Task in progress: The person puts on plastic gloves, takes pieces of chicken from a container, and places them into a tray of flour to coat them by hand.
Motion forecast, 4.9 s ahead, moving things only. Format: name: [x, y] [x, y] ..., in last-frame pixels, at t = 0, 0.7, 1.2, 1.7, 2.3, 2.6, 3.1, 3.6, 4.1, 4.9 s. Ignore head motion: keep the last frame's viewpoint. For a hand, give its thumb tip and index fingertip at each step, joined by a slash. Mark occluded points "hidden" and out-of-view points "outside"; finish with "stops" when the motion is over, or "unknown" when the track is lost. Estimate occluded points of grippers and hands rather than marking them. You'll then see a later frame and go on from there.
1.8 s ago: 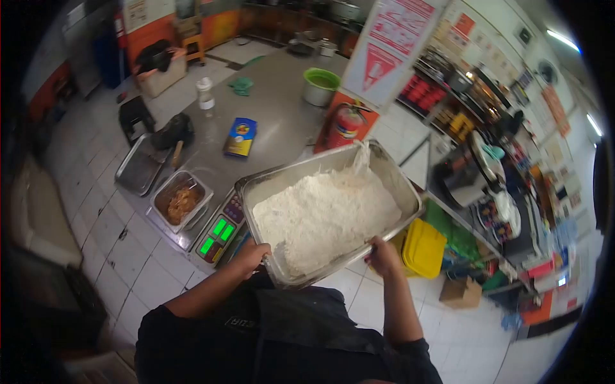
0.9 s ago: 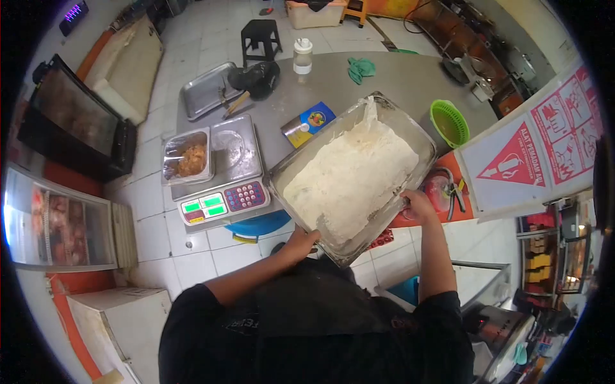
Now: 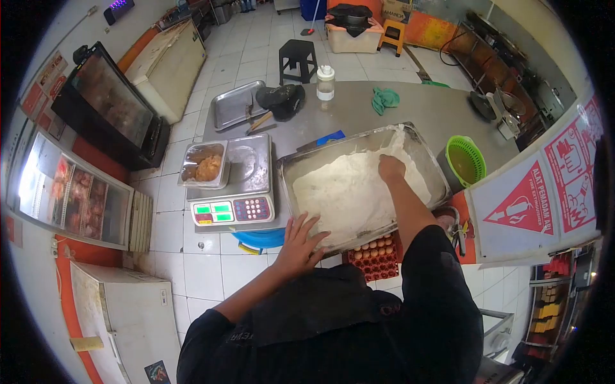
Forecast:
clear plastic glove: [396, 144] [362, 176] [369, 191] [359, 190] [345, 167] [347, 176] [347, 184] [361, 184] [359, 197] [415, 291]
left hand: [324, 249]/[326, 232] [356, 206]/[350, 206] [368, 219]/[362, 215] [358, 231]/[356, 229] [339, 193]/[336, 192] [362, 219]/[359, 200] [333, 171]/[330, 166] [333, 183]/[327, 184] [321, 184]/[321, 183] [375, 262]/[384, 249]
right hand: [382, 163]/[382, 159] [368, 198]/[369, 185] [360, 219]/[354, 210] [382, 194]/[365, 193] [397, 188]/[379, 170] [375, 192]/[364, 178] [365, 191]/[343, 183] [381, 204]/[364, 194] [400, 205]/[397, 194] [400, 271]/[402, 256]

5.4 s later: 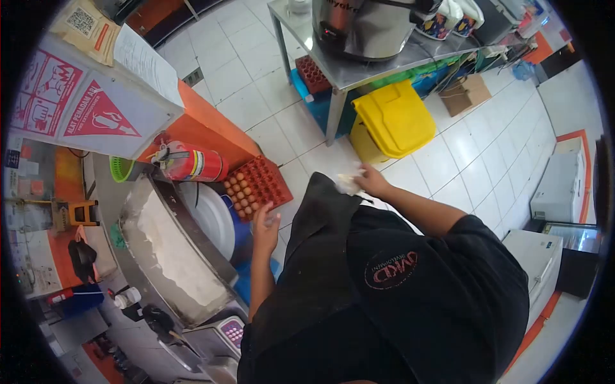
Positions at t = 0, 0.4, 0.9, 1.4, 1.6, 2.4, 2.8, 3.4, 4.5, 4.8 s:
clear plastic glove: [348, 181] [436, 186] [439, 158] hidden hidden hidden hidden hidden hidden hidden
left hand: [279, 217]/[271, 203] [296, 244]/[291, 243] [353, 232]/[350, 227] [345, 260]/[344, 264] [351, 285]/[345, 283] [335, 314]/[332, 315] [244, 345]/[244, 344] [162, 297]/[162, 301] [172, 287]/[171, 292] [170, 280]/[170, 286]
right hand: [355, 180]/[356, 170] [439, 182]/[441, 181] [444, 158]/[445, 159] [419, 149]/[416, 142] [404, 175]/[399, 167] [146, 235]/[140, 233] [135, 236]/[133, 235] [149, 288]/[147, 288] [153, 282]/[159, 289] [147, 279]/[152, 284]

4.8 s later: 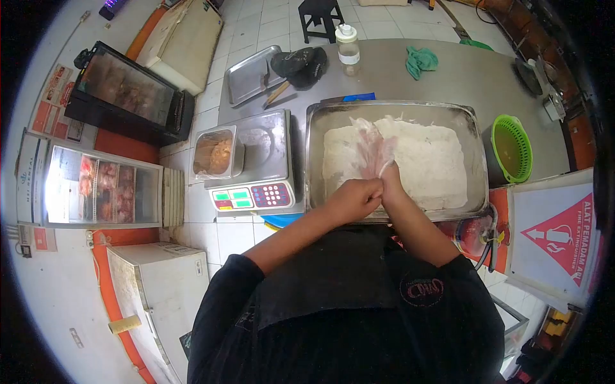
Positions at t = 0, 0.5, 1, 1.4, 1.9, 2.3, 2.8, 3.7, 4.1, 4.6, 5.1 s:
blue and yellow pouch: [355, 97] [355, 97] [355, 97] [355, 97] [355, 97] [355, 97] [355, 97] [357, 99] [353, 61] [390, 180] [412, 189]
left hand: [380, 199]/[372, 195] [383, 180]/[374, 177] [380, 173]/[379, 170] [391, 173]/[382, 164] [390, 172]/[385, 164] [395, 167]/[388, 168] [379, 186]/[370, 180] [341, 109]/[343, 101] [345, 77]/[332, 63] [361, 188]/[354, 133] [429, 199]/[434, 185]
right hand: [387, 137]/[372, 126] [357, 124]/[346, 104] [404, 99]/[374, 83] [355, 144]/[366, 120] [372, 176]/[369, 164] [364, 173]/[362, 160] [363, 175]/[365, 154] [421, 196]/[425, 187] [424, 164]/[433, 149] [392, 196]/[391, 171] [410, 201]/[413, 174]

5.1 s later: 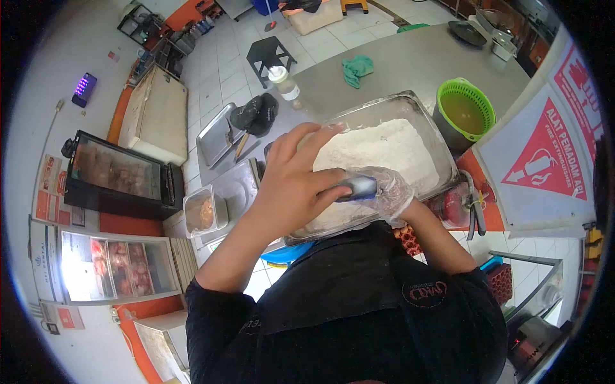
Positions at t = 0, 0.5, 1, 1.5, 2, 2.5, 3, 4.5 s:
blue and yellow pouch: [354, 188] [357, 158] [276, 117] [279, 143] stops
left hand: [343, 190]/[340, 177] [325, 258]/[330, 252] [318, 267]/[321, 258] [309, 264]/[307, 261] [253, 256]/[247, 252] [230, 241]/[222, 246] [238, 260]/[236, 264] [216, 236]/[225, 218]
right hand: [358, 199]/[352, 175] [364, 178]/[364, 161] [285, 121]/[284, 108] [316, 140]/[315, 128] [324, 161]/[325, 153] [262, 221]/[261, 214] [249, 232]/[248, 226] [266, 250]/[255, 247]

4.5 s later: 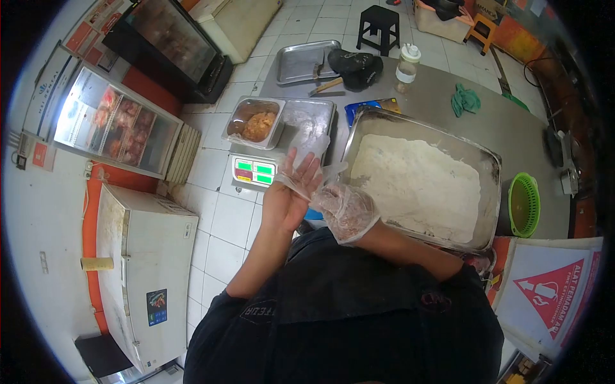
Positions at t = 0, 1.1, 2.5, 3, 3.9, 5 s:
left hand: [276, 162]/[295, 148] [292, 153]/[314, 126] [330, 154]/[319, 146] [245, 110]/[252, 114] [223, 139]/[225, 127] [226, 134]/[226, 131]
right hand: [326, 210]/[317, 201] [337, 200]/[335, 186] [318, 163]/[315, 155] [249, 182]/[255, 177] [238, 137]/[244, 136] [237, 135]/[242, 133]

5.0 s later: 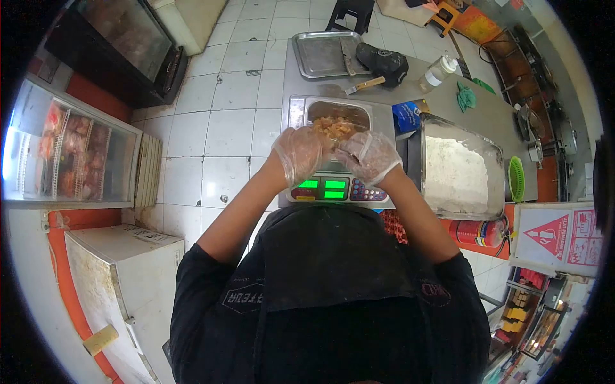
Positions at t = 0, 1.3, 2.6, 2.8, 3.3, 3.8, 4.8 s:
small steel container of chicken: [338, 129] [338, 128] [334, 128] [338, 132] [336, 135] [331, 145] [338, 145]
left hand: [325, 153]/[318, 148] [327, 156]/[317, 152] [325, 144]/[327, 138] [315, 148]/[321, 139] [306, 146]/[308, 144] [296, 138]/[301, 131] [324, 145]/[327, 137]
right hand: [345, 154]/[348, 151] [346, 154]/[347, 148] [376, 148]/[365, 136] [375, 156]/[366, 146] [366, 154]/[360, 144] [357, 160]/[365, 125] [368, 138]/[364, 126]

